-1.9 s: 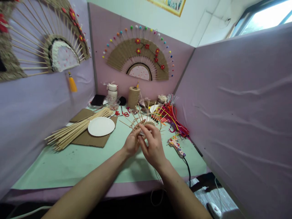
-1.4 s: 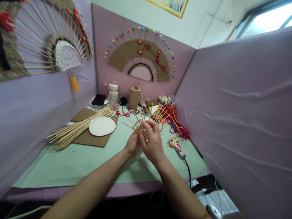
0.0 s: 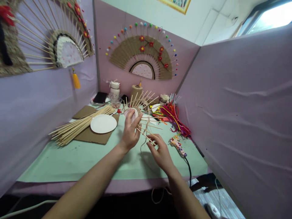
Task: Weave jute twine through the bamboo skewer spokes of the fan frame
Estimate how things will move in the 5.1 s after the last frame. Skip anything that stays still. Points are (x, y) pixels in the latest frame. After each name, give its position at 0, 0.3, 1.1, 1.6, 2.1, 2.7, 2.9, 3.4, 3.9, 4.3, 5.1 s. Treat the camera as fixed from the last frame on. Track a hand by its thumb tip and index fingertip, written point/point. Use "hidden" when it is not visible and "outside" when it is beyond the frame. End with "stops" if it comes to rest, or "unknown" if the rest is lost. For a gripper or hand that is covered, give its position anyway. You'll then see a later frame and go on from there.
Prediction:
bamboo skewer fan frame: (139, 115) (140, 115) (141, 115) (140, 114) (131, 112) (133, 112) (131, 111) (130, 112) (132, 117) (133, 121) (130, 114)
floral-patterned hot glue gun: (177, 145) (177, 145) (177, 145) (177, 145) (177, 145) (179, 140) (189, 133) (172, 138) (164, 137) (164, 138) (168, 137)
strand of jute twine: (142, 147) (146, 149) (144, 150) (145, 150) (146, 155) (142, 155) (141, 156) (142, 155) stops
left hand: (141, 125)/(143, 113) (141, 128)/(145, 115) (138, 127)/(143, 114) (140, 119)/(147, 119) (137, 118)/(143, 116) (138, 119)/(143, 117) (140, 120)/(143, 117) (146, 126)/(149, 121) (149, 129)/(151, 125) (148, 131)/(148, 127) (147, 128)/(143, 128)
right hand: (150, 142)/(147, 138) (159, 137)/(157, 134) (152, 134)/(149, 127) (153, 137)/(150, 127) (171, 142)/(173, 136) (179, 144)/(180, 144) (185, 141)/(183, 140) (166, 144)/(159, 139) (158, 142)/(153, 139) (158, 143)/(153, 140) (161, 144)/(157, 139)

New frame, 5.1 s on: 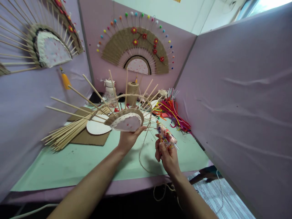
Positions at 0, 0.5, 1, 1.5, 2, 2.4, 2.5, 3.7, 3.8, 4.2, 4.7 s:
bamboo skewer fan frame: (125, 113) (141, 125) (141, 125) (141, 125) (142, 125) (138, 124) (137, 126) (135, 116) (134, 116) stops
floral-patterned hot glue gun: (166, 136) (172, 135) (165, 138) (169, 138) (173, 138) (181, 138) (186, 138) (166, 146) (162, 146) (156, 145) (154, 146)
strand of jute twine: (141, 152) (144, 164) (144, 164) (144, 164) (144, 164) (144, 163) (144, 163) (139, 162) (139, 162) stops
left hand: (144, 126)/(140, 127) (133, 123)/(129, 123) (129, 119)/(126, 112) (130, 124)/(123, 117) (138, 122)/(134, 122) (133, 121)/(132, 121) (131, 122)/(130, 122) (126, 111)/(126, 110) (125, 111)/(125, 110) (125, 112)/(125, 110) (124, 114)/(123, 112)
right hand: (160, 142)/(156, 136) (164, 141)/(160, 135) (161, 142)/(159, 137) (161, 142)/(158, 138) (162, 143)/(157, 140) (169, 143)/(165, 138) (172, 143)/(168, 138) (163, 150)/(152, 149) (162, 150)/(152, 151) (159, 146)/(151, 149) (161, 149)/(152, 152)

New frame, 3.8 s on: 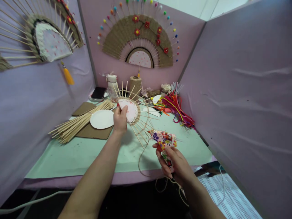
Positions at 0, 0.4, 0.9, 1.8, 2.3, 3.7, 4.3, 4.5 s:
bamboo skewer fan frame: (136, 110) (136, 109) (135, 108) (133, 101) (143, 108) (149, 112) stops
left hand: (127, 106)/(127, 104) (126, 106)/(126, 104) (125, 109)/(125, 107) (128, 113)/(127, 111) (139, 120)/(135, 116) (143, 124)/(140, 117) stops

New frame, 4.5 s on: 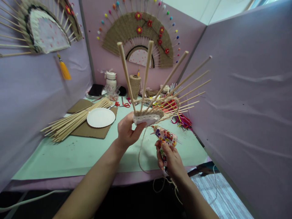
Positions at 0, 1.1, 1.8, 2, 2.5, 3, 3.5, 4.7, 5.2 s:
bamboo skewer fan frame: (152, 111) (152, 112) (151, 111) (147, 110) (124, 95) (126, 95) (126, 102) (129, 102) (130, 100)
floral-patterned hot glue gun: (165, 137) (165, 137) (165, 137) (164, 137) (175, 128) (173, 134) (175, 137) stops
strand of jute twine: (140, 154) (139, 154) (139, 154) (139, 153) (141, 149) (144, 149) (146, 144) (145, 145) (144, 147)
left hand: (145, 123)/(143, 117) (145, 123)/(142, 118) (144, 123)/(141, 116) (142, 121)/(138, 114) (124, 109)/(120, 107) (122, 109)/(117, 103) (126, 116)/(118, 106) (126, 114)/(121, 108) (126, 110)/(123, 110)
right hand: (162, 141)/(155, 144) (162, 141)/(155, 145) (162, 141)/(155, 146) (161, 141)/(154, 145) (171, 133)/(173, 131) (168, 133)/(171, 129) (154, 122)/(157, 121) (155, 123)/(159, 122) (167, 124)/(169, 123)

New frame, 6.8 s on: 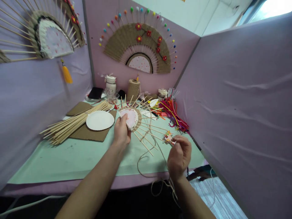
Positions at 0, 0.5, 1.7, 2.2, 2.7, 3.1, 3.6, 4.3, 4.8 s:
bamboo skewer fan frame: (137, 117) (134, 115) (136, 115) (141, 120) (135, 115) (135, 113) (137, 114) (147, 131) (146, 125)
strand of jute twine: (144, 154) (147, 158) (148, 154) (148, 155) (149, 153) (158, 150) (151, 150) (153, 145) (149, 158)
left hand: (129, 113)/(128, 114) (125, 111)/(124, 113) (127, 112)/(126, 113) (132, 117)/(132, 116) (125, 115)/(124, 114) (125, 114)/(123, 113) (127, 114)/(126, 113) (148, 139)/(147, 136) (149, 140)/(150, 139)
right hand: (175, 143)/(174, 139) (155, 141)/(153, 140) (152, 145)/(151, 146) (149, 148)/(145, 148) (159, 150)/(153, 148) (183, 132)/(176, 130) (160, 131)/(157, 131) (148, 143)/(144, 140) (153, 144)/(149, 144)

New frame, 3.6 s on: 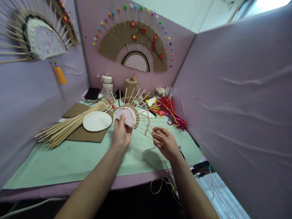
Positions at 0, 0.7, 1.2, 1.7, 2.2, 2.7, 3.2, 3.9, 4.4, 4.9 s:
bamboo skewer fan frame: (134, 114) (145, 130) (143, 124) (141, 119) (129, 115) (129, 117) (131, 120) (130, 121) stops
strand of jute twine: (149, 149) (151, 144) (147, 157) (152, 149) (157, 140) (153, 139) (153, 140) (152, 141) stops
left hand: (124, 114)/(123, 113) (146, 138)/(145, 135) (146, 139)/(148, 138) (146, 136)/(147, 135) (144, 135)/(143, 132) (146, 137)/(145, 135) (148, 140)/(148, 137) (150, 141)/(146, 138) stops
right hand: (157, 130)/(155, 130) (146, 142)/(142, 139) (151, 142)/(148, 143) unknown

